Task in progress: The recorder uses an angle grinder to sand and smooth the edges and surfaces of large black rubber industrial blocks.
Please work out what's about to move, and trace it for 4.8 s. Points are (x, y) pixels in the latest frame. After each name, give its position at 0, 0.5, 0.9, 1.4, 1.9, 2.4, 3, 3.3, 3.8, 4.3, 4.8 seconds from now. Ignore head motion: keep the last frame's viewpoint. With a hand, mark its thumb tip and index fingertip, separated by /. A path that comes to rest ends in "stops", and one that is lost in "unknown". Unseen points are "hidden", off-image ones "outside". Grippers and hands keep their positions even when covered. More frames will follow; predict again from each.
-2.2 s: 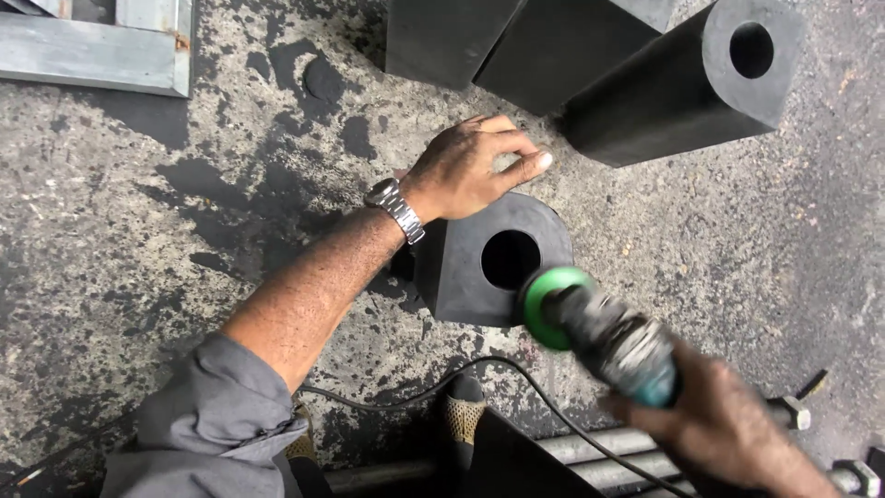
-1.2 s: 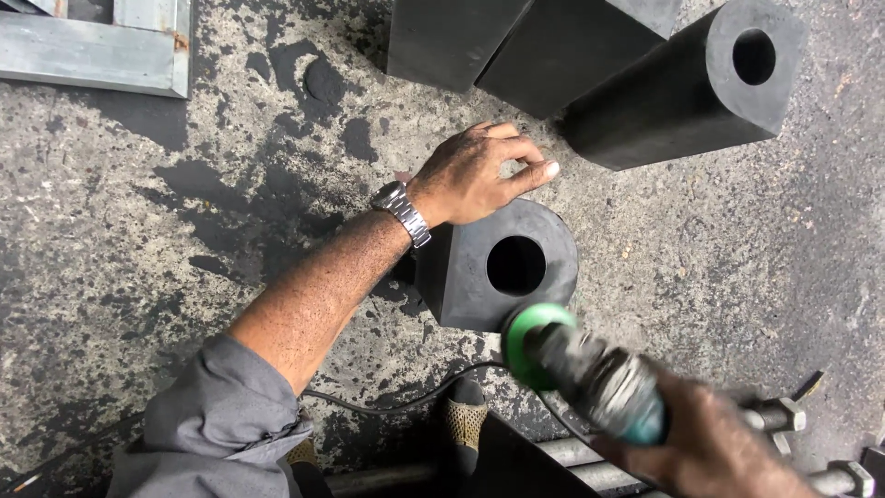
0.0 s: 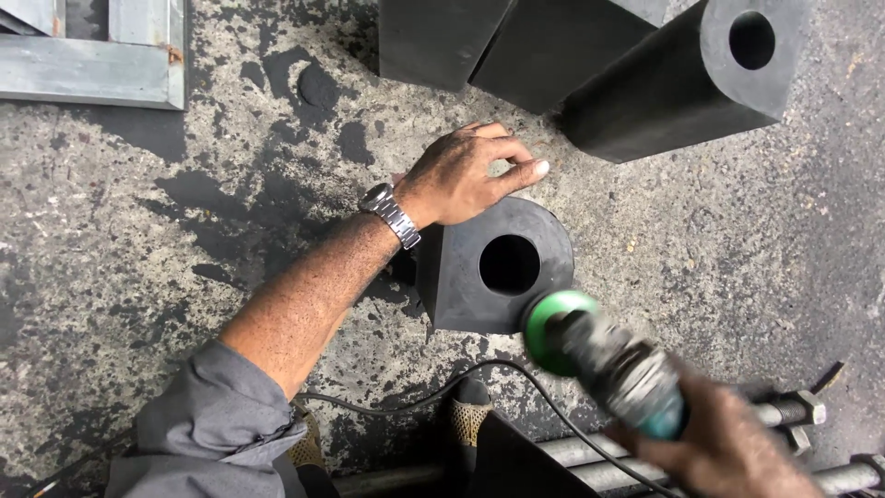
teal angle grinder with green sanding disc: (636, 383) (605, 408) (647, 380) (638, 391) (619, 429) (610, 404) (633, 401) (636, 420) (609, 397) (615, 395) (642, 376)
left hand: (541, 175)/(520, 175) (539, 177)/(518, 177) (539, 174)/(520, 176) (535, 170)/(516, 175) (537, 173)/(514, 176) (535, 172)/(514, 173) (516, 249)/(540, 200) (498, 237)/(511, 189) (494, 230)/(498, 177) stops
right hand: (624, 440)/(635, 377) (609, 467)/(617, 396) (637, 435)/(647, 375) (622, 448)/(631, 399) (615, 486)/(619, 402) (608, 463)/(607, 403) (610, 451)/(633, 402) (619, 466)/(637, 399) (600, 458)/(608, 392) (604, 456)/(619, 387) (623, 435)/(641, 394)

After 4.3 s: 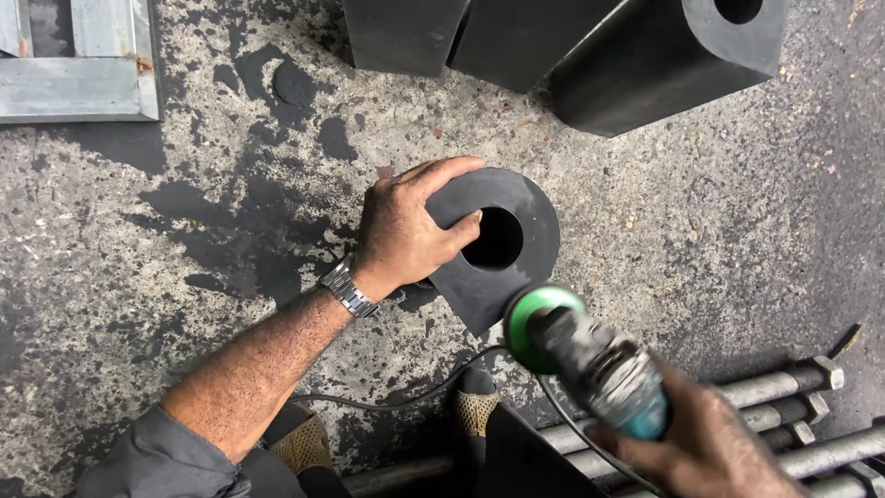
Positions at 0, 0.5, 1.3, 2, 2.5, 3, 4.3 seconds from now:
teal angle grinder with green sanding disc: (615, 378) (642, 356) (684, 388) (590, 376) (589, 321) (611, 282) (626, 278)
black D-shaped rubber block with hole: (491, 245) (493, 245) (476, 238) (464, 243) (458, 244) (451, 243) (445, 242)
left hand: (480, 218)/(478, 162) (482, 220)/(480, 165) (446, 205)/(441, 143) (447, 218)/(417, 168) (427, 193)/(426, 180) (423, 190)/(424, 181) (406, 184)/(419, 180)
right hand: (605, 440)/(619, 369) (625, 418)/(643, 374) (642, 436)/(663, 403) (583, 434)/(593, 362) (571, 384)/(594, 333) (590, 342)/(620, 312) (600, 334)/(627, 295)

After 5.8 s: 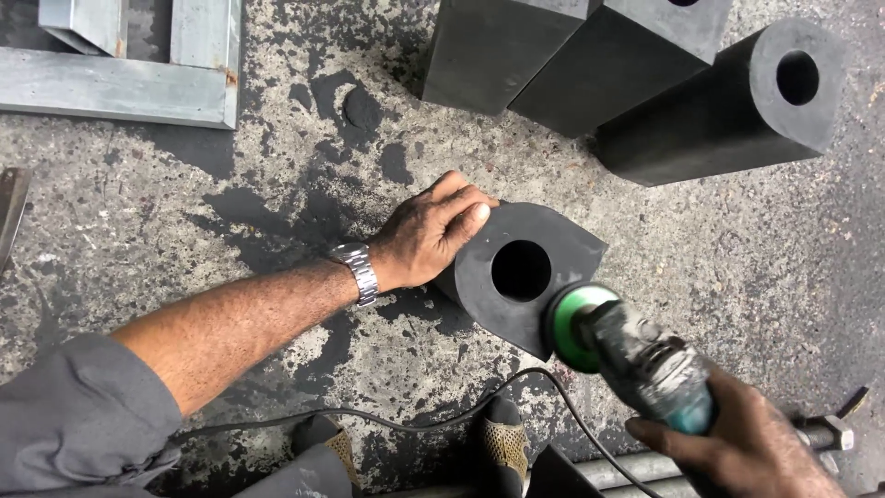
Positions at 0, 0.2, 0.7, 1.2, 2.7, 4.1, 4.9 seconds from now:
teal angle grinder with green sanding disc: (662, 378) (680, 318) (656, 327) (650, 367) (686, 420) (629, 410) (670, 339)
left hand: (483, 211)/(491, 209) (485, 211)/(488, 208) (480, 207)/(486, 205) (487, 203)/(493, 199) (536, 256)/(614, 207) (503, 258)/(488, 185) (501, 257)/(487, 185)
right hand: (641, 427)/(661, 385) (650, 372)/(684, 365) (630, 379)/(653, 349) (628, 420)/(646, 382) (655, 470)/(671, 422) (622, 473)/(616, 413) (653, 396)/(670, 375)

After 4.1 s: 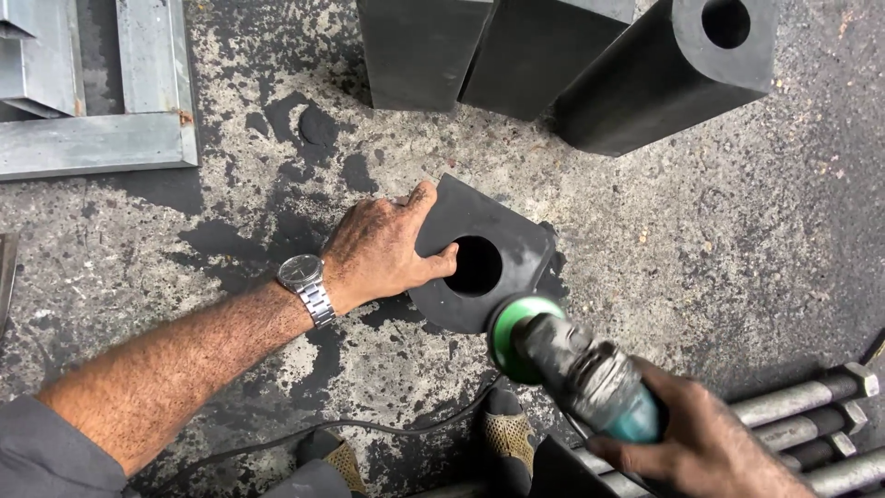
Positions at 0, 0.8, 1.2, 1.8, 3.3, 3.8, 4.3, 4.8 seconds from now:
teal angle grinder with green sanding disc: (604, 387) (637, 311) (650, 314) (592, 396) (616, 361) (592, 375) (601, 351) (586, 347)
left hand: (452, 255)/(427, 188) (450, 255)/(427, 188) (450, 256)/(422, 188) (454, 247)/(426, 187) (440, 227)/(425, 220) (439, 227)/(434, 214) (435, 223)/(418, 226) (432, 222)/(418, 225)
right hand: (601, 451)/(596, 392) (625, 370)/(646, 347) (638, 375)/(653, 347) (593, 458)/(598, 371) (608, 424)/(619, 377) (585, 434)/(598, 380) (588, 411)/(609, 360) (578, 407)/(600, 347)

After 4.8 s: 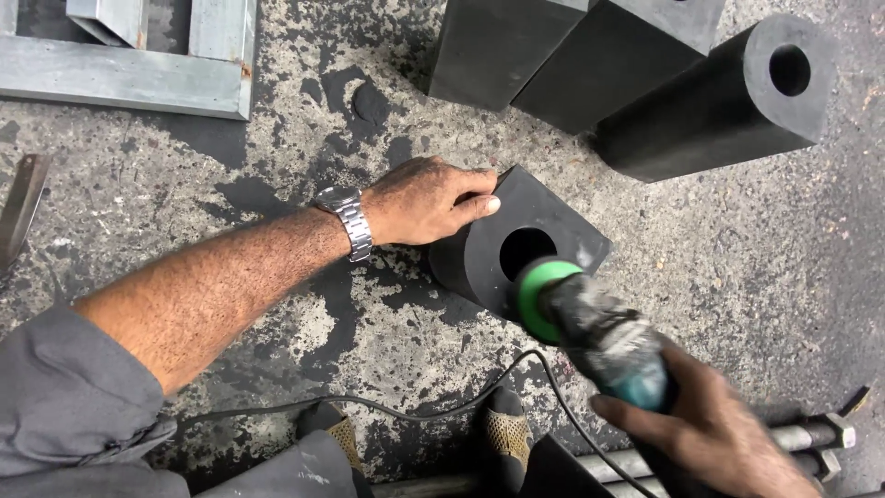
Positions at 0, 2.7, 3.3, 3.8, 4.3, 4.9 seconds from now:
teal angle grinder with green sanding disc: (618, 351) (580, 405) (607, 411) (621, 364) (622, 348) (590, 391)
black D-shaped rubber block with hole: (520, 249) (668, 259) stops
right hand: (606, 407)/(630, 353) (571, 455)/(584, 402) (579, 453)/(596, 410) (596, 407)/(611, 389) (600, 396)/(610, 371) (584, 443)/(589, 395)

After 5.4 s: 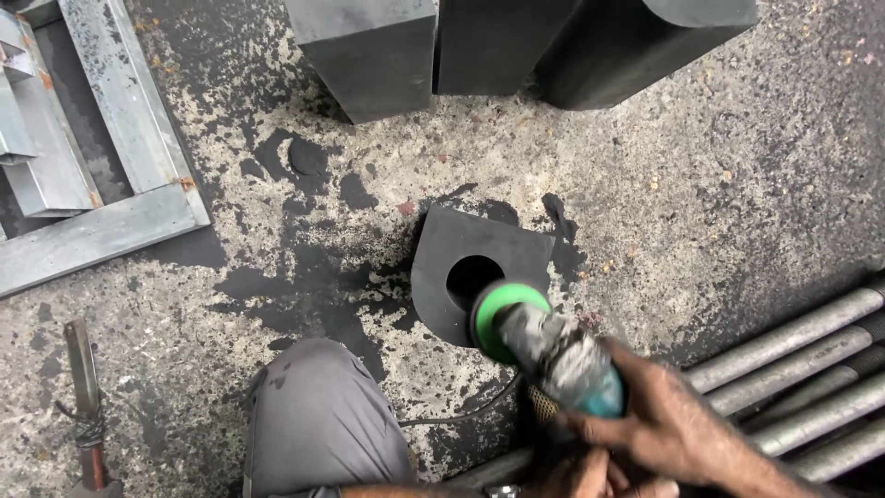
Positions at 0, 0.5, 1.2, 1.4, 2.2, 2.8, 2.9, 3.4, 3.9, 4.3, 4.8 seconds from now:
teal angle grinder with green sanding disc: (577, 369) (580, 339) (718, 305) (739, 344) (642, 310) (612, 301) (612, 301) (600, 299) (498, 309) (444, 329) (426, 318)
black D-shaped rubber block with hole: (478, 274) (478, 274) (478, 274) (498, 282) (412, 252) (376, 254) (368, 254) (434, 258) (488, 250) (488, 261) (492, 257)
left hand: (662, 463)/(620, 414) (659, 463)/(619, 418) (631, 444)/(613, 397) (537, 336)/(518, 275) (337, 247)/(289, 230) (285, 243)/(250, 243) (273, 237)/(241, 241) (363, 266)/(354, 262) (453, 319)/(401, 269) (453, 329)/(423, 294) (446, 329)/(418, 296)
right hand: (577, 418)/(585, 351) (572, 393)/(583, 338) (691, 325)/(692, 319) (712, 360)/(715, 356) (624, 336)/(636, 333) (598, 329)/(611, 327) (596, 328)/(610, 326) (578, 332)/(598, 329) (492, 352)/(507, 316) (448, 376)/(455, 322) (423, 361)/(441, 321)

